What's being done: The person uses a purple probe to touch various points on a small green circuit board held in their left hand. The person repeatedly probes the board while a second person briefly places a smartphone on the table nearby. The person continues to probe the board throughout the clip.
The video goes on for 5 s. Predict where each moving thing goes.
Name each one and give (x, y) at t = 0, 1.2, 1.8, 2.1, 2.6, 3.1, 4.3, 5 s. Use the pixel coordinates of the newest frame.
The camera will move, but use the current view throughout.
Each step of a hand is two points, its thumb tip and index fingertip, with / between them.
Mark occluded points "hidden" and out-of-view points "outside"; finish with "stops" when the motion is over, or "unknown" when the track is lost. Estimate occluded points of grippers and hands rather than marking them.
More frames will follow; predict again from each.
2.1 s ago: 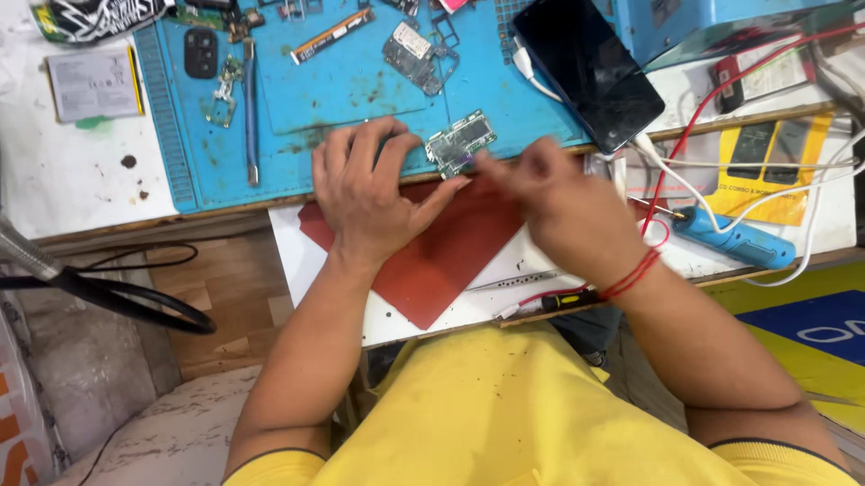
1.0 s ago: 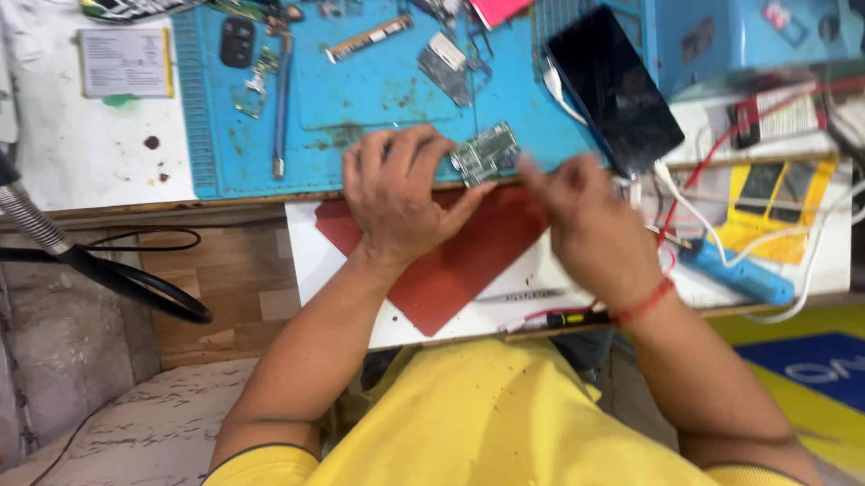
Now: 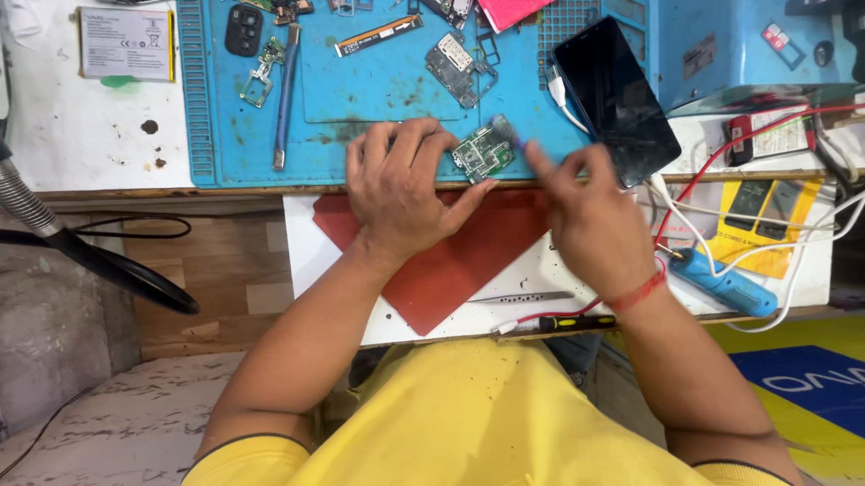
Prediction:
small green circuit board: (485, 150) (492, 147) (490, 155) (488, 157) (488, 160) (490, 153) (497, 158) (501, 114)
purple toothbrush (probe): (518, 142) (523, 144) (519, 155) (530, 136) (507, 170) (522, 143) (514, 165) (524, 169)
right hand: (550, 205)/(523, 158) (561, 199)/(532, 151) (550, 200)/(523, 157) (565, 205)/(530, 158) (536, 223)/(512, 171) (552, 210)/(521, 161) (554, 221)/(513, 174) (552, 213)/(528, 174)

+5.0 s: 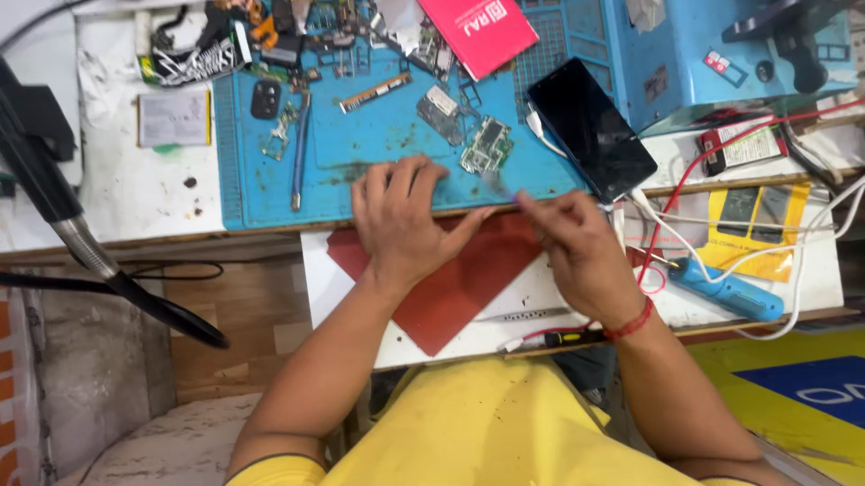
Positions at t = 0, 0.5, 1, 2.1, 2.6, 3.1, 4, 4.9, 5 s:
small green circuit board: (487, 146) (482, 165) (477, 177) (481, 185) stops
purple toothbrush (probe): (512, 194) (539, 176) (501, 195) (495, 207) (509, 186) (505, 185) (497, 189) (497, 213) (504, 174)
left hand: (487, 206)/(443, 170) (483, 199)/(455, 166) (473, 209)/(450, 169) (479, 212)/(454, 176) (476, 212)/(449, 178) (477, 217)/(453, 181) (480, 210)/(445, 180) (478, 217)/(445, 187) (480, 222)/(447, 192)
right hand: (542, 234)/(516, 198) (551, 215)/(540, 181) (541, 240)/(500, 200) (543, 246)/(509, 205) (543, 229)/(507, 191) (532, 237)/(504, 202) (535, 235)/(504, 192) (542, 254)/(508, 209) (538, 231)/(508, 190)

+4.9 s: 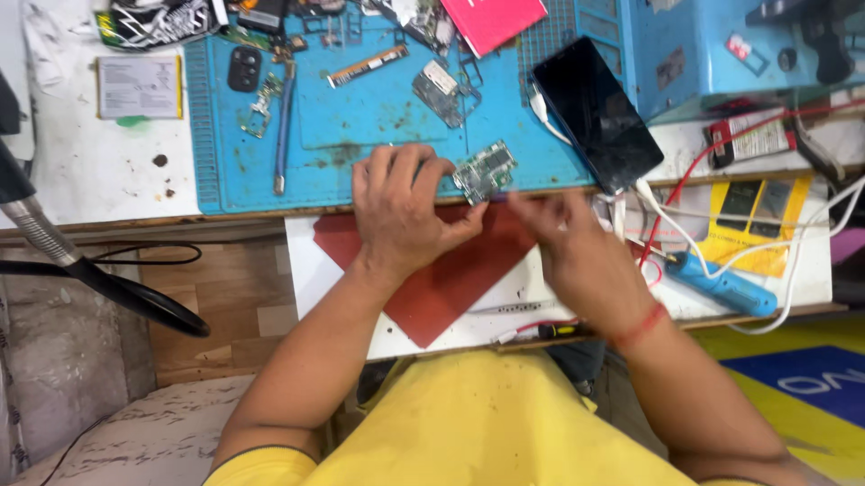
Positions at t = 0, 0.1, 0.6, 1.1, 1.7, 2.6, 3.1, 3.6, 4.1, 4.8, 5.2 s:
purple toothbrush (probe): (499, 196) (507, 154) (497, 199) (521, 154) (507, 161) (482, 186) (481, 197) (492, 185) (487, 188) (510, 160) (496, 197)
left hand: (479, 200)/(445, 167) (481, 205)/(447, 173) (480, 201)/(451, 165) (477, 197)/(440, 166) (479, 192)/(442, 164) (475, 191)/(436, 159) (476, 190)/(440, 158) (478, 186)/(443, 158) (478, 189)/(444, 158) (481, 196)/(446, 167) (480, 196)/(441, 148)
right hand: (545, 239)/(510, 191) (542, 215)/(512, 171) (548, 235)/(510, 195) (552, 208)/(520, 167) (538, 215)/(509, 173) (533, 212)/(500, 174) (538, 224)/(499, 187) (541, 221)/(506, 179) (539, 221)/(503, 179) (538, 205)/(514, 165) (545, 239)/(503, 193)

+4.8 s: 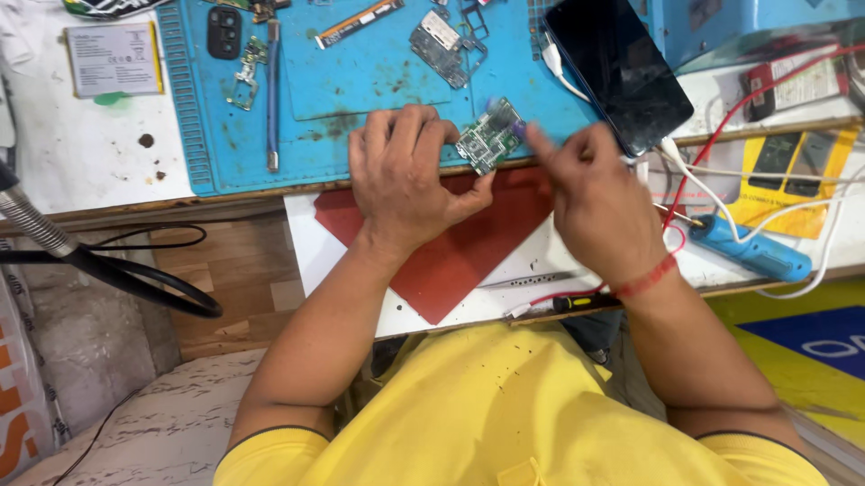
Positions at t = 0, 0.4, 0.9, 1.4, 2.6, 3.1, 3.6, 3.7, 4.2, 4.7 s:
small green circuit board: (491, 135) (491, 134) (489, 145) (485, 149) (488, 144) (496, 134) (496, 136) (494, 137) (492, 140) (499, 154)
purple toothbrush (probe): (519, 130) (505, 170) (508, 154) (497, 164) (508, 161) (536, 141) (532, 146) (502, 171) (492, 178) (509, 172)
left hand: (488, 170)/(450, 140) (487, 170)/(444, 119) (485, 181)/(453, 146) (482, 175)/(450, 136) (482, 174)/(452, 135) (481, 171)/(455, 134) (483, 171)/(455, 136) (480, 166)/(454, 131) (482, 171)/(451, 134) (489, 183)/(459, 144)
right hand: (551, 178)/(523, 135) (557, 214)/(512, 165) (552, 194)/(515, 147) (558, 194)/(516, 151) (554, 204)/(520, 161) (568, 204)/(538, 159) (570, 201)/(540, 153) (559, 207)/(520, 160) (551, 213)/(508, 168) (558, 217)/(521, 166)

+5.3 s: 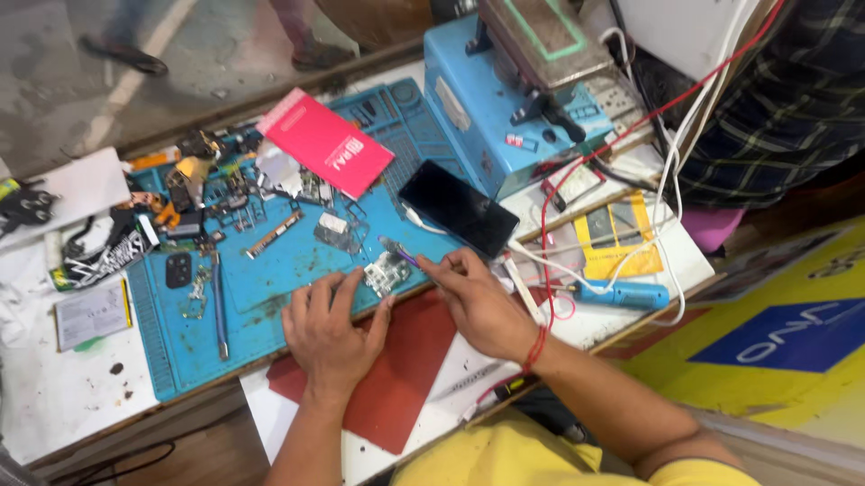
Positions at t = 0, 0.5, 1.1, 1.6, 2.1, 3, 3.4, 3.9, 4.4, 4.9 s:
small green circuit board: (387, 273) (379, 267) (365, 264) (353, 263) (347, 261) (362, 286) (362, 288) (353, 271) stops
purple toothbrush (probe): (407, 257) (344, 273) (348, 315) (321, 278) (353, 288) (339, 292) (361, 304) (318, 280) (366, 299) (341, 288)
left hand: (388, 302)/(361, 275) (345, 296)/(373, 302) (344, 336)/(340, 303) (326, 334)/(329, 293) (358, 336)/(351, 299) (342, 334)/(338, 303) (347, 341)/(345, 306) (319, 334)/(327, 296) (352, 363)/(355, 306) (327, 351)/(337, 306)
right hand: (443, 295)/(412, 261) (385, 313)/(372, 261) (392, 264)/(368, 237) (368, 281)/(349, 217) (366, 271)/(348, 232) (377, 278)/(363, 256) (376, 274)/(365, 248) (388, 270)/(373, 246) stops

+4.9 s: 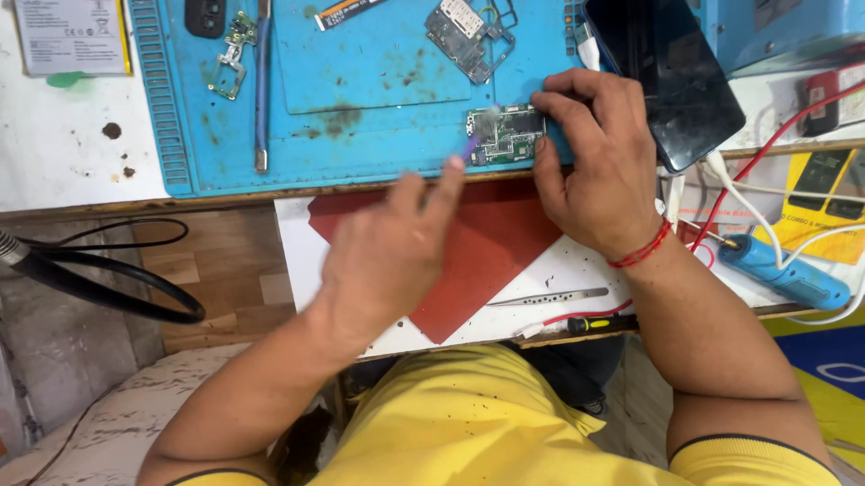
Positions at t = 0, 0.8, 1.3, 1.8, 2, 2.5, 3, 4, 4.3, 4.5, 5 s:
purple toothbrush (probe): (469, 149) (490, 179) (474, 154) (460, 149) (458, 151) (475, 137) (496, 173) (500, 173) (460, 149) (489, 176) (472, 154)
left hand: (426, 223)/(457, 171) (455, 228)/(471, 171) (449, 223)/(465, 171) (456, 223)/(468, 168) (439, 217)/(452, 164) (458, 217)/(474, 166) (463, 231)/(481, 181) (452, 233)/(475, 175) (442, 211)/(454, 162) (455, 224)/(470, 172) (445, 216)/(459, 161)

